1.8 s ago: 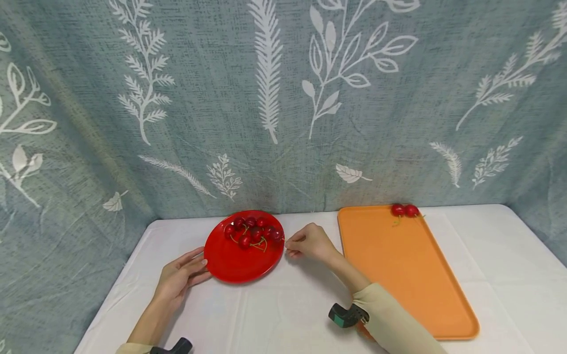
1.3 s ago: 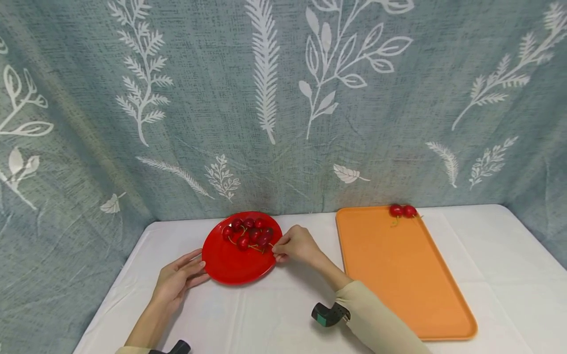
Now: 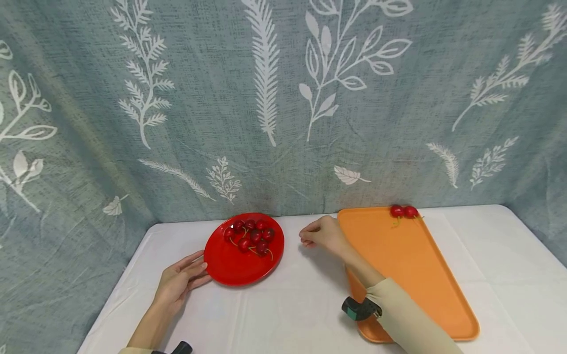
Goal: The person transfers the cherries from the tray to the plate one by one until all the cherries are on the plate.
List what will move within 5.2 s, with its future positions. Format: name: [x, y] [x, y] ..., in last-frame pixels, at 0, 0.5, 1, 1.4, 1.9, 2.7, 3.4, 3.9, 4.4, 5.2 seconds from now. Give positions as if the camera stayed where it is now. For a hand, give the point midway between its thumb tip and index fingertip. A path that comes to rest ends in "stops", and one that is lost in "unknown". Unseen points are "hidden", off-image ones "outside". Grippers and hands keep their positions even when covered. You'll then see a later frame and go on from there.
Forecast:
red cherry: [397, 211] [397, 211] [397, 211] [397, 211] [397, 211] [395, 210] [386, 207] [361, 207] [328, 216] [283, 237]
right hand: [289, 233] [336, 216] [368, 213] [381, 217] [385, 222] [378, 221] [371, 215] [352, 214] [322, 224] [280, 244]

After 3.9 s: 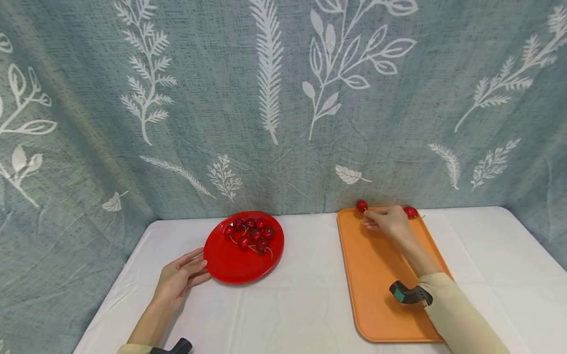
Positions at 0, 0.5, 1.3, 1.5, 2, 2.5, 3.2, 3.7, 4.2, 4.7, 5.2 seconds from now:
red cherry: [361, 206] [329, 215] [283, 236] [278, 239] [273, 240] stops
right hand: [352, 214] [323, 223] [281, 243] [274, 246] [268, 248] [269, 249] [295, 232] [323, 224] [359, 215] [392, 205] [409, 209]

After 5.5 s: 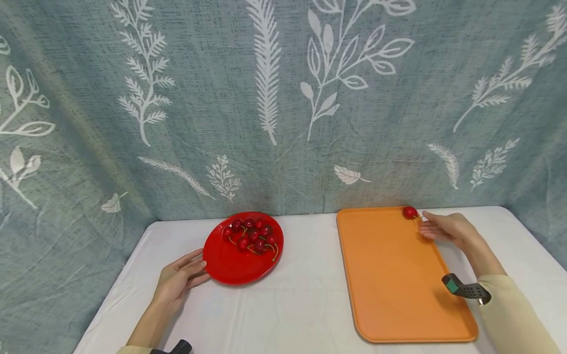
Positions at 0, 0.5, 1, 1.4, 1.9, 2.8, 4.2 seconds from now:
red cherry: [409, 212] [410, 213] [408, 212] [398, 211] [366, 214] [267, 246] [246, 255]
right hand: [402, 217] [398, 216] [394, 217] [390, 217] [358, 222] [267, 250] [248, 254]

